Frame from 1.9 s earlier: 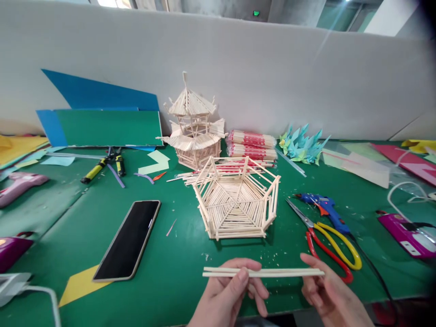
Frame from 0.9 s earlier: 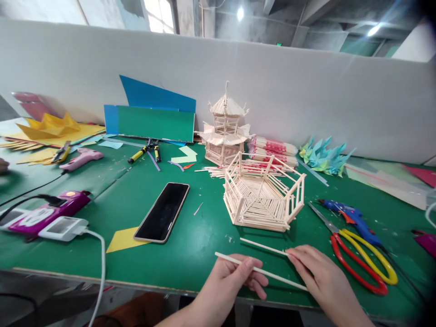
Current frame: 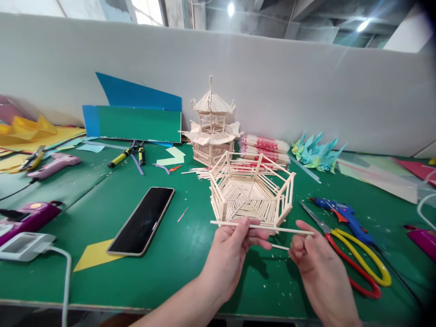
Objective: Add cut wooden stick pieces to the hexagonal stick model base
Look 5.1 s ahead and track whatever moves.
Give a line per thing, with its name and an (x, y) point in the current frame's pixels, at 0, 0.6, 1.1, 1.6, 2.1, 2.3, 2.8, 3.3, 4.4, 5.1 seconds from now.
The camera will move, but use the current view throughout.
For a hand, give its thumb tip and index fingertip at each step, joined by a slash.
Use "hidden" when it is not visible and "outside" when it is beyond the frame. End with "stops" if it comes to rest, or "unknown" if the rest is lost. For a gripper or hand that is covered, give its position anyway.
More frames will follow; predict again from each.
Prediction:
pale wooden stick: (262, 228) (278, 221) (271, 221) (256, 231) (304, 253) (296, 234) (283, 221) (284, 220) (277, 218) (276, 218)
left hand: (250, 216)/(260, 223) (257, 209)/(266, 214) (255, 215)/(264, 218) (250, 223)/(260, 228) (276, 255)/(267, 266) (258, 238)/(260, 244) (252, 216)/(259, 222) (241, 227)/(243, 236) (225, 213)/(227, 210) (226, 212)/(228, 210)
right hand: (309, 235)/(302, 221) (301, 221)/(293, 221) (304, 222)/(294, 221) (284, 240)/(278, 237) (313, 241)/(305, 260) (322, 221)/(315, 236) (307, 219)/(298, 219) (302, 219)/(296, 221) (292, 220)/(288, 217) (293, 218)/(288, 218)

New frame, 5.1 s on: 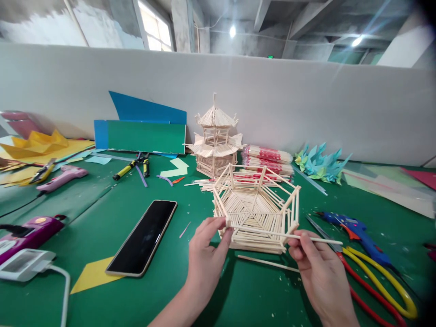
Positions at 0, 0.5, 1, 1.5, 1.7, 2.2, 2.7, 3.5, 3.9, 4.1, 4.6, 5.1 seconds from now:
pale wooden stick: (283, 235) (278, 230) (283, 234) (284, 235) (285, 236) (283, 234) (284, 234) (282, 235) (280, 234) (282, 237) (282, 236) (275, 230)
left hand: (230, 229)/(232, 227) (228, 230)/(228, 226) (228, 230)/(228, 225) (228, 229)/(229, 227) (230, 229)/(230, 226) (228, 230)/(228, 225) (229, 230)/(231, 225) (228, 230)/(233, 226) (226, 234)/(228, 222) (227, 239)/(225, 231) (227, 233)/(229, 234) (229, 230)/(228, 229)
right hand: (301, 236)/(295, 236) (302, 230)/(295, 231) (306, 233)/(297, 236) (306, 235)/(302, 238) (307, 238)/(302, 238) (306, 233)/(302, 237) (306, 234)/(304, 236) (305, 234)/(301, 235) (301, 236)/(300, 238) (303, 237)/(303, 243) (304, 238)/(304, 243) (299, 229)/(297, 235)

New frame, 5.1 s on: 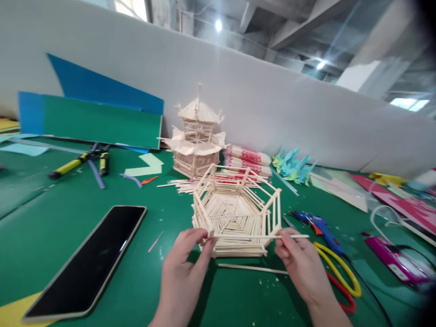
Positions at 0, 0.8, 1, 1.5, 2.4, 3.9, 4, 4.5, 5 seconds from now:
left hand: (212, 241)/(210, 240) (223, 263)/(225, 265) (268, 256)/(271, 249) (272, 237)/(274, 235) (271, 236)/(274, 235) (274, 234)/(273, 237) (273, 233)/(271, 239) (272, 233)/(272, 239) (272, 235)/(272, 247)

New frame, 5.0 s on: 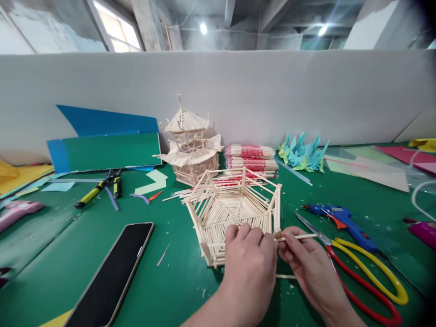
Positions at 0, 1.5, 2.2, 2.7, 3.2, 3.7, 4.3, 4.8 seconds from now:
pale wooden stick: (264, 240) (265, 248) (264, 251) (262, 250) (261, 248) (257, 241) stops
left hand: (272, 241)/(274, 254) (202, 265)/(198, 241) (205, 256)/(211, 254) (205, 255)/(209, 257) (207, 252)/(214, 254) (212, 252)/(215, 250) (215, 252)/(216, 246) unknown
right hand: (286, 233)/(282, 239) (290, 242)/(290, 243) (288, 243)/(292, 253) (288, 242)/(289, 252) (287, 242)/(285, 248) (285, 233)/(283, 240) stops

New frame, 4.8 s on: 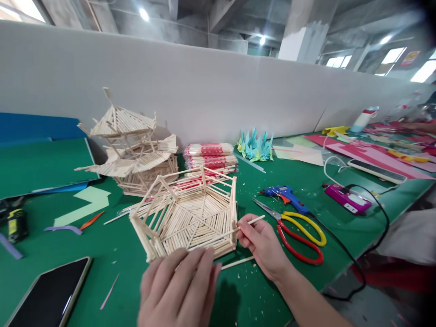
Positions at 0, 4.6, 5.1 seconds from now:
pale wooden stick: (219, 237) (218, 258) (217, 254)

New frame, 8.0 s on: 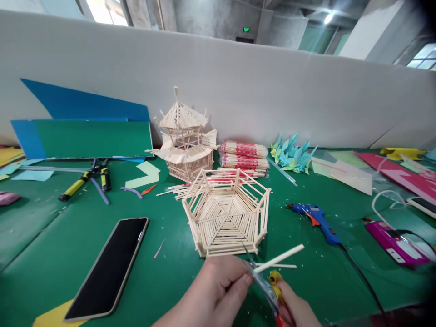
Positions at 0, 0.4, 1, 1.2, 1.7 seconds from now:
pale wooden stick: (253, 272) (254, 269) (242, 263) (243, 265) (238, 277)
red and yellow scissors: hidden hidden (295, 270) (313, 255) (299, 236)
left hand: (249, 274)/(257, 301) (249, 272)/(259, 297) (242, 264)/(242, 285) (243, 268)/(247, 284) (236, 283)/(244, 287)

